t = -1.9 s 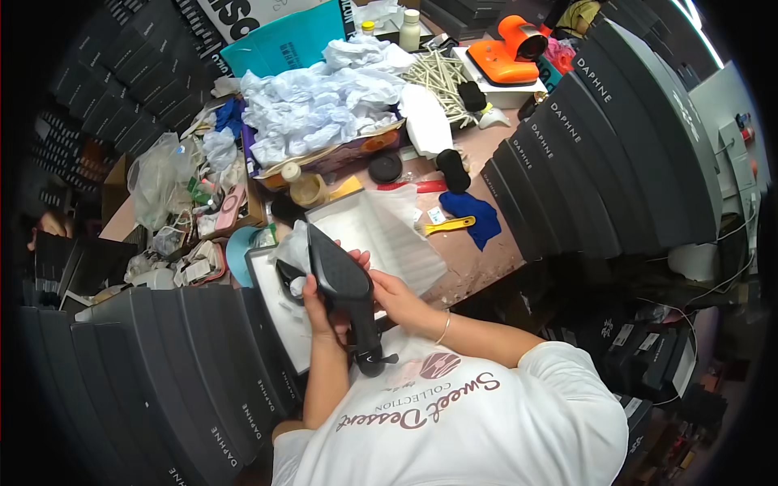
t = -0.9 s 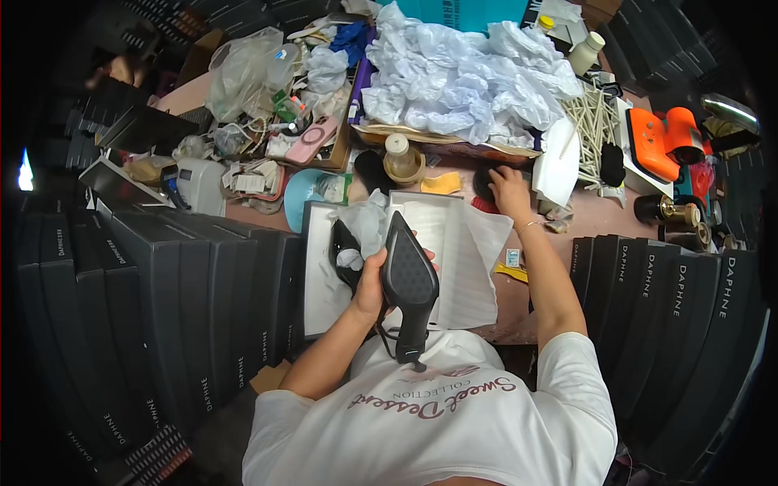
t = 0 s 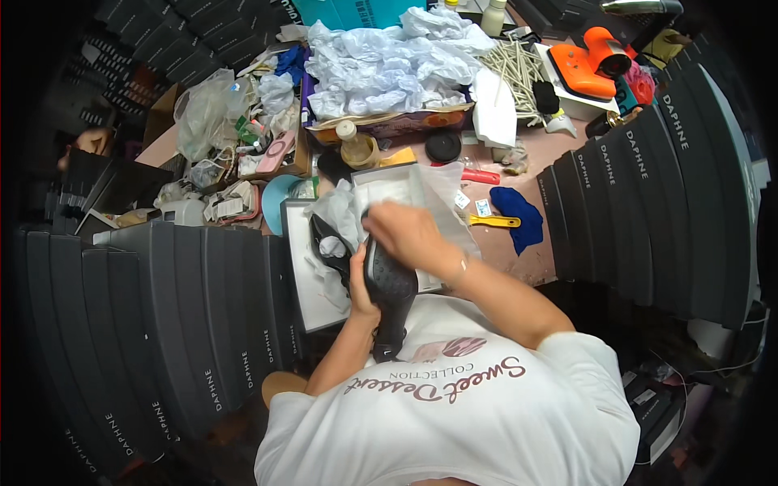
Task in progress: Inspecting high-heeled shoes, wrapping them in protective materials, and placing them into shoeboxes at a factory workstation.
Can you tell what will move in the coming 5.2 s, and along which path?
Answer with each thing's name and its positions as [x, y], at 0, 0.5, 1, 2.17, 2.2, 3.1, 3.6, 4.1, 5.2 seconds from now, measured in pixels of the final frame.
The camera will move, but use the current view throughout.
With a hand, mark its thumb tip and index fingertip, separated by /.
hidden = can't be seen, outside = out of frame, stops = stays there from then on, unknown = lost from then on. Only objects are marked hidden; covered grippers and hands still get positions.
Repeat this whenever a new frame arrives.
black high-heeled shoe: [390, 289] [375, 283] [387, 245] [384, 233] stops
black high-heeled shoe: [331, 250] [331, 250] [331, 250] [308, 265] [310, 268] [372, 291] [366, 299] [360, 286] [331, 255]
black oval sponge: [370, 219] [388, 214] [404, 211] [438, 187] [425, 186] [363, 216] hidden hidden [399, 275]
left hand: [353, 247]/[383, 241] [337, 245]/[365, 237] [333, 221]/[351, 212] [339, 301]/[325, 285] [331, 305]/[333, 288] [343, 260]/[384, 252] [330, 269]/[370, 254] [327, 255]/[366, 241] [323, 236]/[343, 233]
right hand: [370, 226]/[374, 221] [412, 339]/[401, 337] [410, 228]/[404, 215] [441, 180]/[435, 164] [432, 184]/[426, 165] [360, 242]/[366, 238] [356, 259]/[362, 256] [403, 343]/[382, 346] [412, 304]/[389, 301]

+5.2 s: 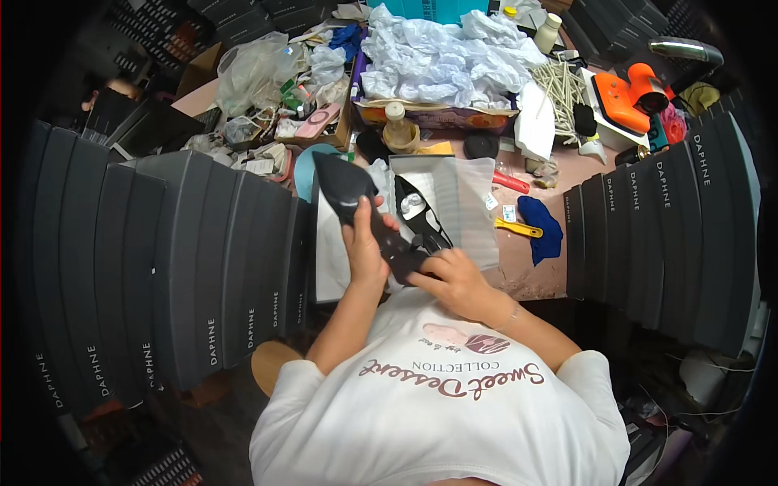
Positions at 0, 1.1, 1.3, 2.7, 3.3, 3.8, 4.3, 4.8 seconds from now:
black high-heeled shoe: [421, 215] hidden hidden [464, 218] [463, 226] [434, 245] [470, 243] [488, 203]
black high-heeled shoe: [368, 216] [440, 220] [435, 230] [503, 199] stops
black oval sponge: [425, 253] [532, 186] stops
white translucent shoe bag: [337, 243] [337, 243] [337, 243] [364, 200] [409, 148] [378, 212] [420, 204] [494, 198]
left hand: [360, 199]/[379, 201] [430, 223]/[403, 181] [428, 225]/[410, 191] [378, 171]/[369, 169] [389, 179]/[388, 154] [380, 252]/[382, 225] [437, 237]/[448, 213] [488, 303]/[515, 292]
right hand: [432, 284]/[412, 276] [441, 222]/[450, 184] [435, 231]/[442, 201] [475, 261]/[468, 239] [511, 262]/[483, 255] [461, 238]/[430, 248] [497, 243]/[458, 242] [475, 220]/[482, 197]

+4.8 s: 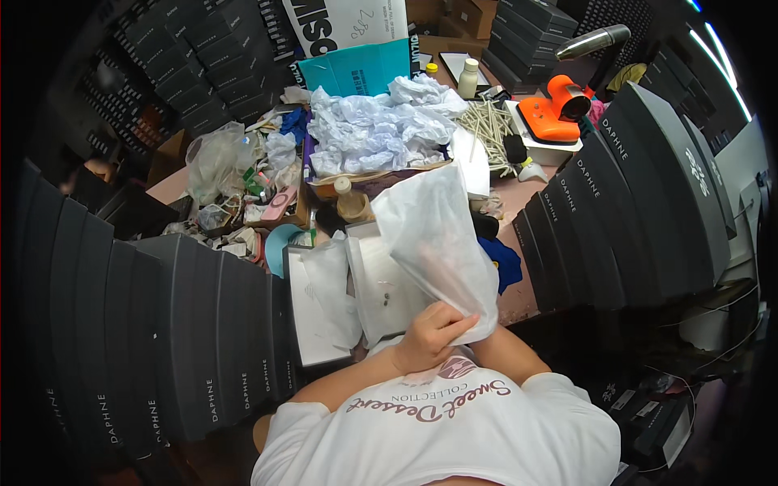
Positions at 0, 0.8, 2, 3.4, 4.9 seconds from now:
black high-heeled shoe: [435, 249] [463, 261] [386, 295] hidden hidden
white translucent shoe bag: [438, 243] [458, 256] [386, 291] hidden hidden
white foam sheet: [387, 277] [387, 277] [387, 277] [405, 267] [436, 250]
left hand: [454, 335]/[474, 318] [443, 318]/[435, 275] [361, 349]/[367, 371] [340, 313]/[339, 305] [336, 255]/[325, 246]
right hand: [425, 266]/[426, 245] [464, 254]/[459, 241] [465, 254]/[471, 261] [398, 297]/[400, 281] [461, 270]/[464, 253]

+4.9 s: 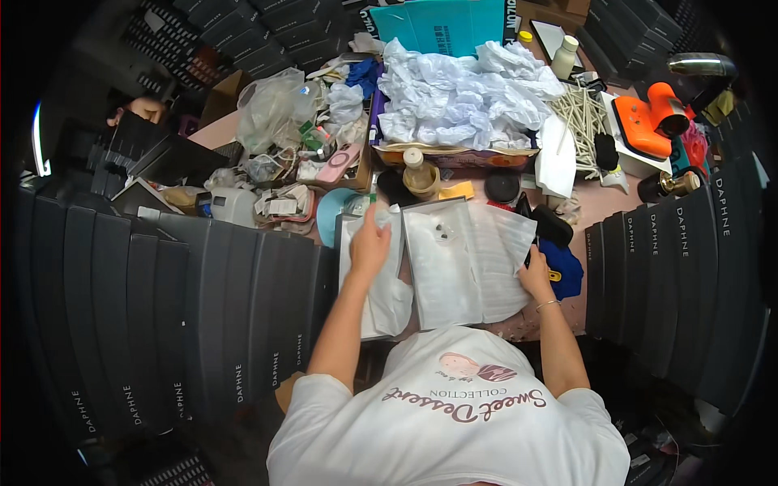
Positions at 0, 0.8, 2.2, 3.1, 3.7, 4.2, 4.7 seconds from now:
black high-heeled shoe: [529, 237] [525, 266] [465, 258] [439, 259] [429, 288] [439, 291] [449, 275]
white translucent shoe bag: [385, 277] [397, 245] [462, 248] [436, 258] [428, 267] [424, 258] [425, 245]
left hand: [391, 229]/[381, 216] [373, 274]/[366, 263] [508, 345]/[537, 322] [438, 344]/[394, 296] [403, 283]/[406, 270] [415, 267]/[413, 264] [413, 240]/[418, 231]
right hand: [520, 264]/[527, 246] [544, 271]/[510, 257] [461, 282]/[461, 257] [438, 279]/[438, 260] [426, 310]/[421, 306] [435, 294]/[421, 304] [464, 267]/[442, 262]

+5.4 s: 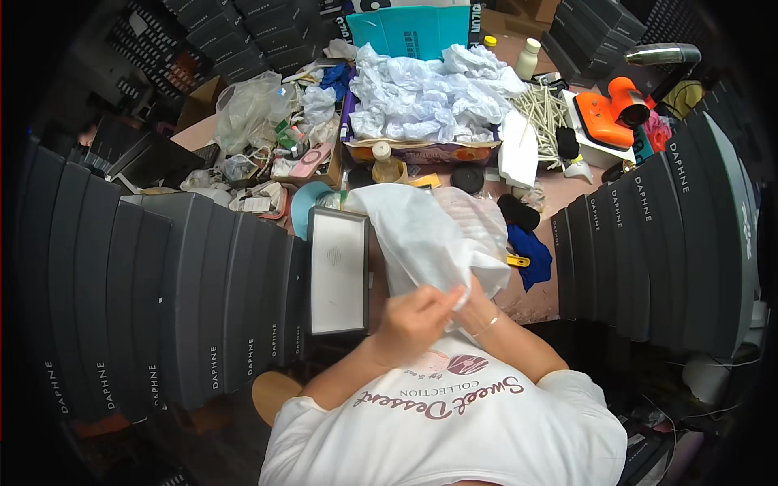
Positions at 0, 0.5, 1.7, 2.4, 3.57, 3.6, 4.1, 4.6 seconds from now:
black high-heeled shoe: [425, 249] [372, 243] [388, 237] [398, 264] [410, 293] [412, 295] [393, 257] [398, 235]
white translucent shoe bag: [423, 245] [395, 263] [386, 231] [401, 276] [413, 289] [411, 292] [393, 254] [398, 230]
left hand: [444, 309]/[463, 288] [365, 281]/[372, 265] [363, 268]/[391, 251] [392, 289]/[398, 275] [397, 302]/[391, 286] [402, 304]/[394, 286] [367, 237]/[382, 227] [364, 204]/[372, 198]
right hand: [450, 251]/[430, 244] [381, 303]/[372, 272] [415, 308]/[413, 302] [449, 308]/[435, 254] [465, 265]/[456, 256] [463, 262]/[454, 254] [406, 300]/[423, 227] [421, 262]/[427, 222]

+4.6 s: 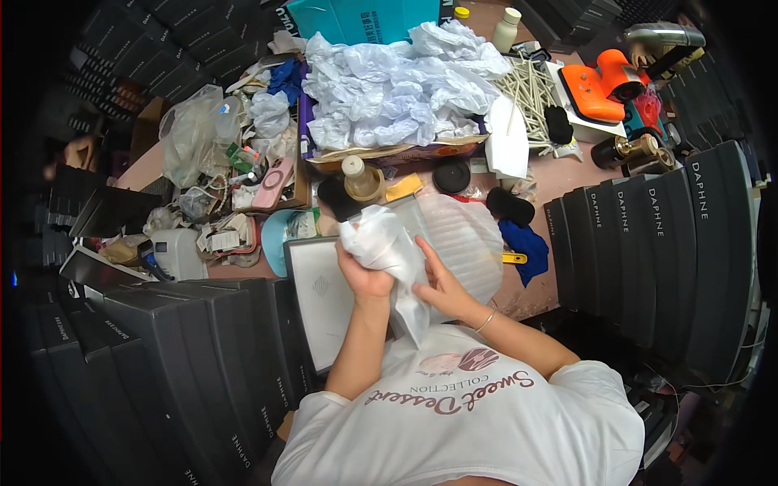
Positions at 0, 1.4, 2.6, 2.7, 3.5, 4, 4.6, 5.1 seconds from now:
white translucent shoe bag: [388, 261] [397, 259] [398, 249] [398, 249] [398, 249] [398, 249] hidden hidden
white foam sheet: [459, 245] [459, 245] [459, 245] [459, 245] [459, 245] [459, 245] [395, 264] [402, 257]
gray shoebox base: [401, 249] [401, 249] [401, 249] [401, 249] [401, 249] [401, 249] [401, 268] [408, 267]
left hand: [343, 233]/[353, 227] [415, 270]/[394, 253] unknown
right hand: [417, 286]/[416, 239] [575, 100]/[581, 99] [575, 125]/[576, 121] [573, 129]/[575, 125] [563, 148]/[560, 142] [476, 320]/[475, 318] [424, 339]/[421, 329] [300, 308]/[305, 296]

